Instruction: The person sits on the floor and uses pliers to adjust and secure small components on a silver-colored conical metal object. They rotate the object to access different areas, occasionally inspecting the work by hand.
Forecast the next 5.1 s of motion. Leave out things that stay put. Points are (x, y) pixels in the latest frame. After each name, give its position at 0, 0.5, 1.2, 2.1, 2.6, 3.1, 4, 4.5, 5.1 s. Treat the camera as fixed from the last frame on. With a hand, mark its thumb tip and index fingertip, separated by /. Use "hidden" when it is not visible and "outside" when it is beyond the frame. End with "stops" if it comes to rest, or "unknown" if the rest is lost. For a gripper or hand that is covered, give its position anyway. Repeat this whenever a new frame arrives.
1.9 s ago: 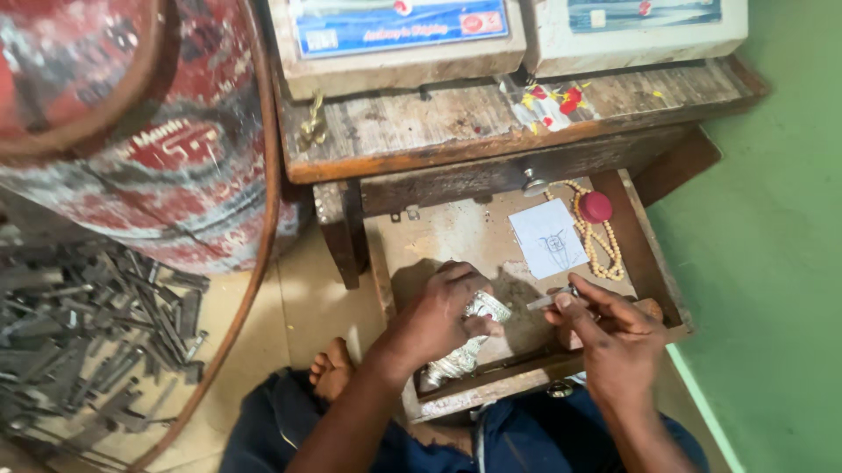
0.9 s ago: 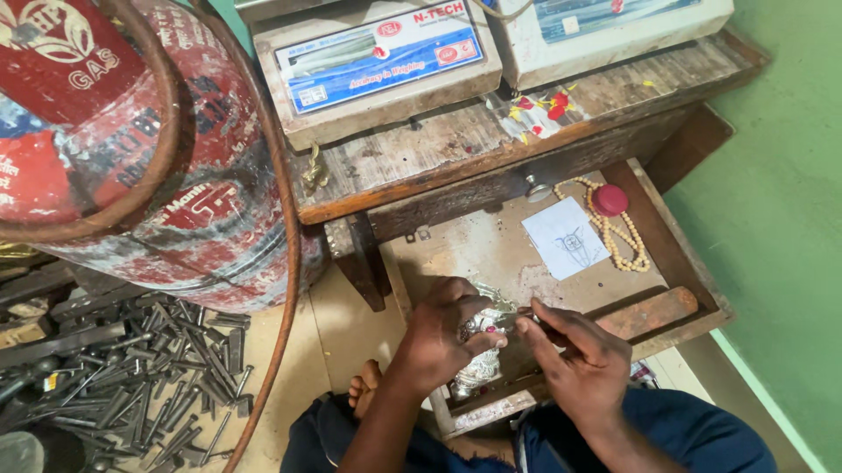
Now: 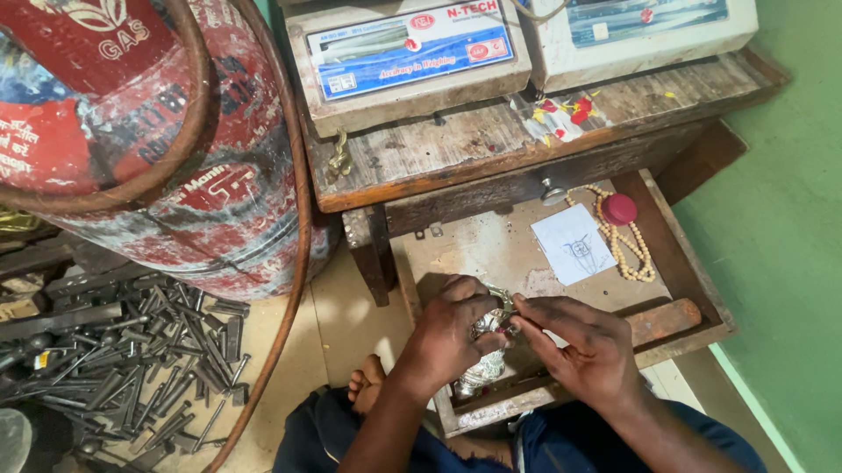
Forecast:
silver conical crown ornament: (485, 342) (484, 342) (484, 342) (485, 342) (485, 341) (488, 337) (512, 287) (551, 314) (573, 324)
slim steel tweezers: (521, 315) (523, 317) (524, 320) (524, 319) (524, 318) (543, 306) (573, 381) (584, 364) hidden
left hand: (505, 344)/(499, 305) (507, 343)/(495, 311) (511, 346)/(498, 303) (510, 345)/(497, 303) (512, 346)/(497, 301) (506, 352)/(498, 302) (474, 291)/(472, 274) (572, 374)/(558, 336) (601, 419)/(583, 360)
right hand: (522, 326)/(519, 298) (518, 330)/(514, 307) (538, 334)/(546, 307) (536, 331)/(544, 305) (536, 331)/(542, 306) (558, 313)/(565, 290) (583, 363)/(557, 347) (594, 332)/(574, 336) (618, 341)/(584, 335)

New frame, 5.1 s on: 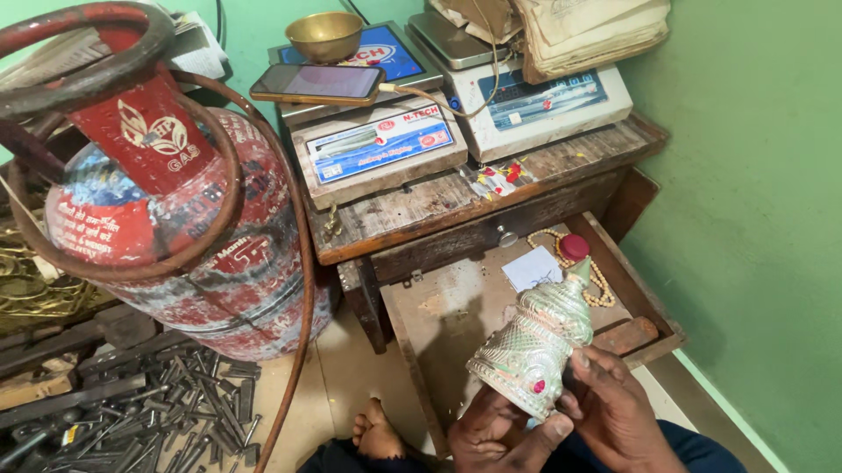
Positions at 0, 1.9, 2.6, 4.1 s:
silver conical crown ornament: (535, 344) (490, 331) (575, 294) outside
left hand: (561, 417)/(540, 368) (485, 386)/(474, 360) (450, 354)/(439, 293) outside
right hand: (580, 358)/(554, 358) (530, 421)/(519, 361) (557, 320)/(583, 237) outside/(528, 460)

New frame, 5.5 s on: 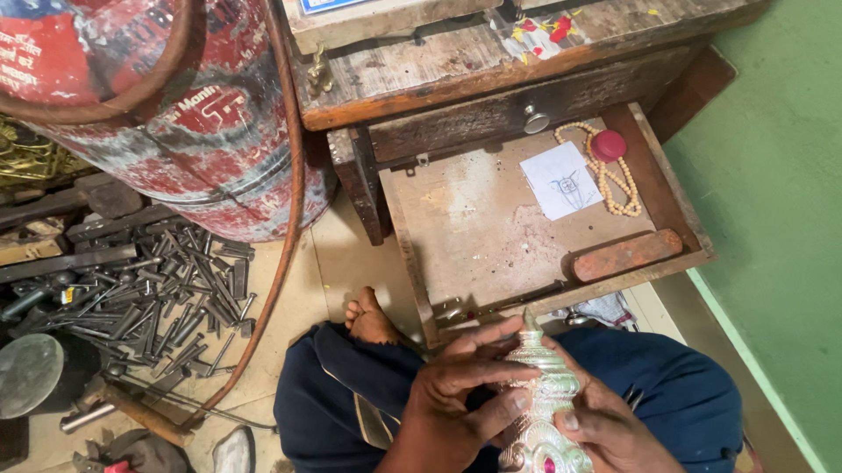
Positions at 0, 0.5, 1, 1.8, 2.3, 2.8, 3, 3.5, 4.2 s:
silver conical crown ornament: (542, 405) (545, 403) (546, 397) (539, 406) (533, 407) (484, 430) (480, 425) (441, 436) (389, 453)
left hand: (523, 400)/(531, 376) (531, 414)/(536, 391) (528, 407)/(523, 326) (411, 339)/(401, 315) (399, 308)/(383, 295) (449, 373)/(432, 372) (441, 362)/(425, 363) (399, 327)/(386, 340) (380, 324)/(385, 347)
right hand: (563, 417)/(527, 344) (570, 426)/(542, 341) (562, 429)/(541, 327) (563, 442)/(529, 346) (554, 439)/(511, 338) (494, 440)/(482, 379) (488, 422)/(474, 383) (525, 377)/(502, 341) (520, 337)/(516, 330)

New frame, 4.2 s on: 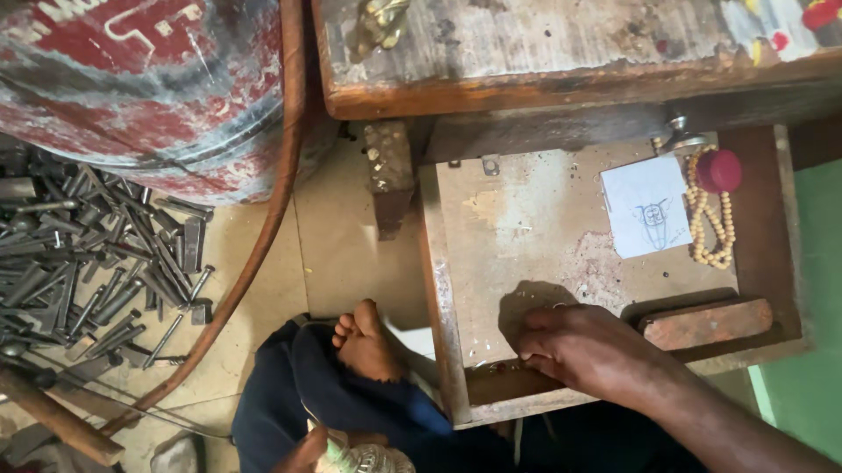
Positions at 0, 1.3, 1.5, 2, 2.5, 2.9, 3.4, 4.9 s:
silver conical crown ornament: (362, 459) (376, 452) (375, 447) (442, 383) (581, 293) (562, 307) stops
small green gemstone setting: hidden hidden hidden hidden (677, 396) hidden hidden (566, 279)
left hand: (366, 308)/(369, 333) (367, 411)/(343, 401) (368, 419)/(343, 397) (441, 394)/(367, 269) (605, 305)/(588, 187) (579, 308)/(544, 216) (567, 307)/(540, 217) (566, 308)/(565, 252)
right hand: (538, 368)/(534, 359) (514, 340)/(492, 327) (503, 336)/(480, 328) (582, 314)/(579, 304) (654, 396)/(639, 377) (609, 320)/(599, 298) (591, 303)/(589, 280) (577, 298)/(573, 270)

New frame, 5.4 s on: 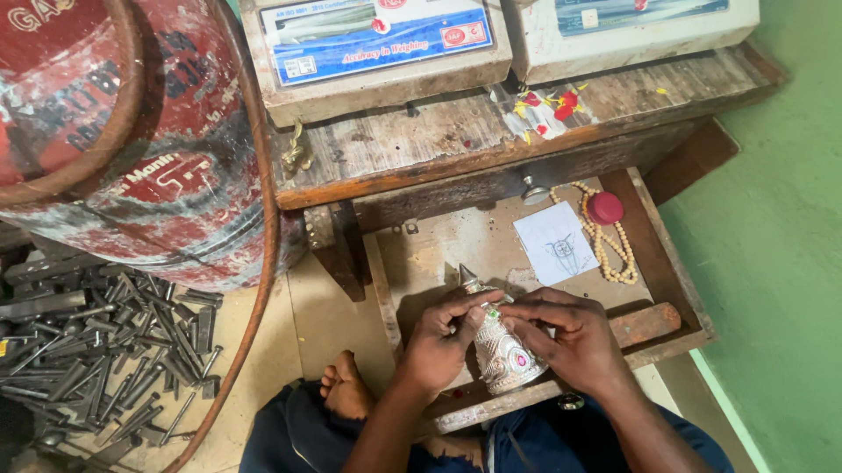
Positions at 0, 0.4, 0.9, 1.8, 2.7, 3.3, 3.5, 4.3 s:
silver conical crown ornament: (500, 342) (500, 339) (499, 338) (501, 329) (476, 316) (496, 343) (499, 341) (498, 332)
left hand: (485, 310)/(501, 299) (484, 304)/(496, 292) (478, 311)/(482, 296) (483, 296)/(480, 274) (436, 333)/(457, 268) (458, 379)/(488, 322) (468, 362)/(490, 319) (507, 361)/(507, 303)
right hand: (512, 325)/(503, 306) (512, 316)/(501, 301) (667, 396)/(658, 377) outside outside outside (633, 417)/(627, 392) (543, 336)/(543, 317)

